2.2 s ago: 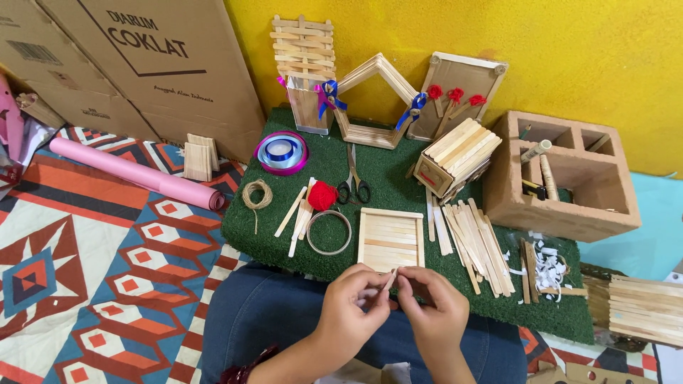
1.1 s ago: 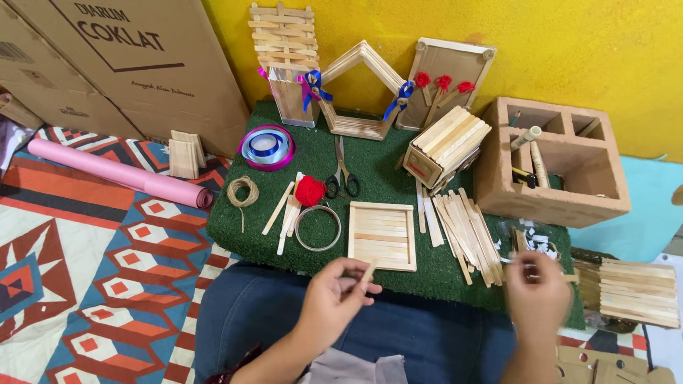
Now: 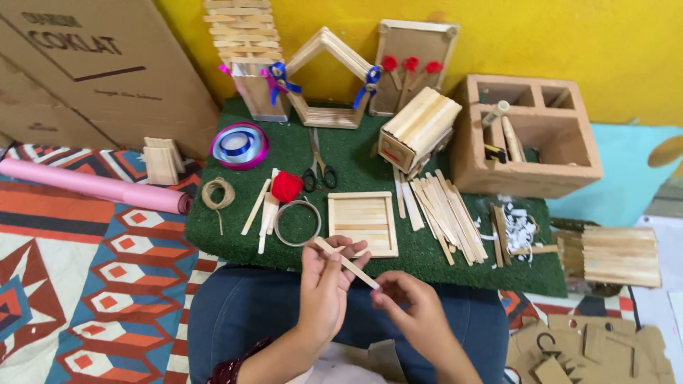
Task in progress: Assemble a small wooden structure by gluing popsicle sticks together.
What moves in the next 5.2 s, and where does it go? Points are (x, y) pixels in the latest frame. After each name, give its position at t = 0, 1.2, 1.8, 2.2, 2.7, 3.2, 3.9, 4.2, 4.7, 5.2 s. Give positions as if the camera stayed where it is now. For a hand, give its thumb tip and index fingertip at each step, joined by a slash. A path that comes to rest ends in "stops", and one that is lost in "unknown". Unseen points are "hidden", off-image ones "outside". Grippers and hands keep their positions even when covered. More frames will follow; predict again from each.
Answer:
popsicle stick with taped ends: (347, 262) (336, 262) (337, 260) (338, 261) (336, 260) (328, 258) (336, 271) (325, 260) (335, 272) (326, 266)
left hand: (338, 253)/(334, 252) (353, 269)/(352, 265) (352, 267)/(349, 275) (353, 267)/(351, 275) (353, 265)/(350, 274) (348, 263)/(348, 266) (352, 269)/(353, 274) (347, 262)/(351, 265) (349, 264)/(348, 275) (346, 260)/(348, 267)
right hand: (379, 292)/(379, 285) (359, 279)/(362, 271) (360, 278)/(362, 271) (361, 274)/(364, 269) (362, 274)/(362, 270) (366, 272)/(362, 269) (354, 269)/(360, 267) (365, 271)/(361, 273) (357, 265)/(361, 265) (362, 265)/(361, 263)

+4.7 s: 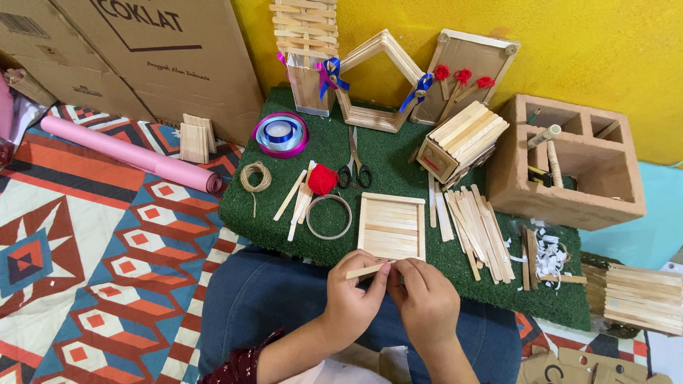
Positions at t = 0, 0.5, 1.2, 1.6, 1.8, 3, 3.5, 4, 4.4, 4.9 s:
popsicle stick with taped ends: (369, 270) (362, 262) (367, 254) (369, 257) (368, 257) (372, 247) (370, 247) (366, 265) (372, 288) (370, 288)
left hand: (386, 263)/(383, 274) (382, 260)/(383, 266) (384, 259)/(386, 257) (385, 263)/(386, 265) (385, 261)/(384, 262) (390, 262)/(379, 273) (388, 261)/(379, 273) (389, 266)/(389, 273) (393, 277)/(389, 286) (393, 278)/(388, 286)
right hand: (391, 266)/(396, 267) (397, 266)/(396, 264) (396, 267)/(396, 265) (393, 270)/(395, 265) (395, 268)/(396, 266) (398, 278)/(399, 281) (399, 279)/(399, 279) (404, 273)/(402, 272) stops

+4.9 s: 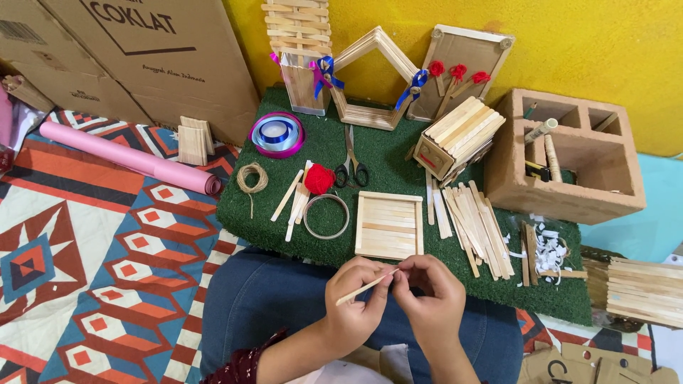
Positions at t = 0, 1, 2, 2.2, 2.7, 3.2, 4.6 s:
popsicle stick with taped ends: (366, 287) (359, 278) (362, 283) (360, 256) (398, 269) (395, 274) (393, 309)
left hand: (388, 276)/(383, 284) (386, 276)/(385, 281) (387, 276)/(388, 280) (385, 270)/(385, 268) (403, 277)/(402, 273) (399, 271)/(398, 274) (402, 279)/(397, 284)
right hand: (398, 272)/(399, 270) (403, 281)/(397, 281) (393, 282)/(398, 280) (397, 277)/(398, 279) (423, 277)/(418, 278) (408, 276)/(404, 271) (412, 279)/(404, 279)

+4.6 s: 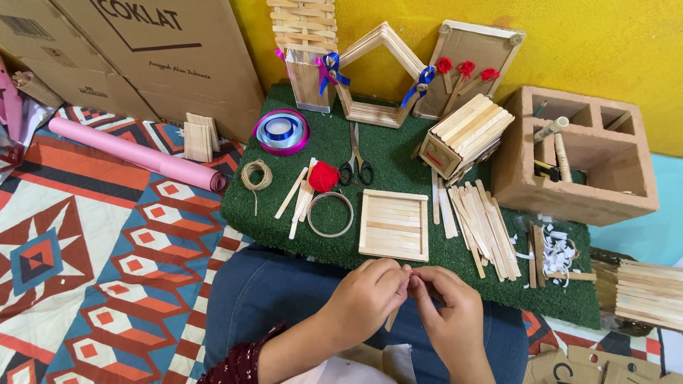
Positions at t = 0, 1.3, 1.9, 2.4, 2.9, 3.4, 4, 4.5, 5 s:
popsicle stick with taped ends: (396, 309) (401, 305) (402, 309) (400, 312) (399, 319) (403, 294) (394, 313) (438, 299) (560, 314)
left hand: (406, 279)/(401, 284) (409, 285)/(412, 280) (394, 276)/(399, 276) (409, 278)/(405, 284) (404, 283)/(403, 285) (403, 280)/(404, 281) (396, 278)/(395, 285) (393, 258)/(396, 265) (520, 248)/(531, 254)
right hand: (415, 279)/(407, 279) (421, 281)/(415, 283) (419, 281)/(414, 286) (417, 281)/(412, 284) (412, 285)/(407, 287) (414, 287)/(406, 282) (401, 291)/(399, 280) (443, 280)/(442, 271) (579, 296)/(582, 297)

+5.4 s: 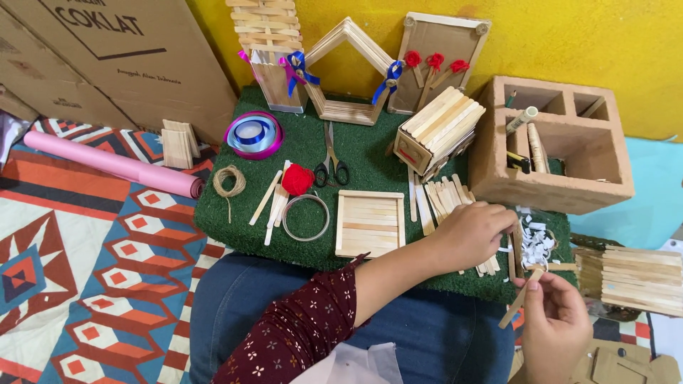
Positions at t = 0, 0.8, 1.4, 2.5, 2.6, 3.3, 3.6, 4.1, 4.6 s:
popsicle stick with taped ends: (521, 298) (410, 272) (363, 258) (365, 254) (365, 254) (365, 255) (366, 254) (365, 245) (365, 235)
left hand: (494, 233)/(504, 234) (388, 258)/(387, 258) (324, 253)/(327, 234) (331, 253)/(335, 248) (331, 253)/(335, 247) (333, 253)/(338, 248) (331, 254)/(341, 243) (336, 247)/(336, 236) (333, 231)/(335, 226)
right hand: (534, 279)/(534, 275) (420, 281)/(421, 264) (395, 265)/(391, 257) (394, 265)/(389, 245) (396, 266)/(394, 244) (396, 266)/(395, 265) (398, 266)/(393, 253) (400, 256)/(397, 247) (406, 238)/(401, 232)

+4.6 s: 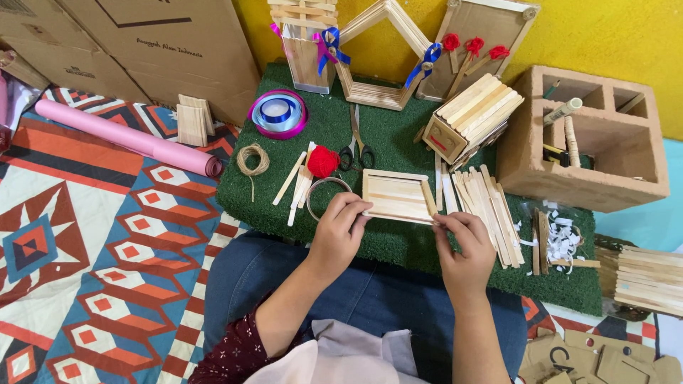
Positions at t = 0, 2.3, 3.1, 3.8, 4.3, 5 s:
popsicle stick with taped ends: (399, 217) (393, 236) stops
popsicle stick: (289, 178) (289, 178) (283, 174) (381, 275) (389, 264) (392, 276)
right hand: (441, 222)/(437, 215) (444, 247)/(431, 240) (445, 257)/(433, 249) (394, 287)/(390, 286) (405, 267)/(400, 261) (400, 273)/(402, 267)

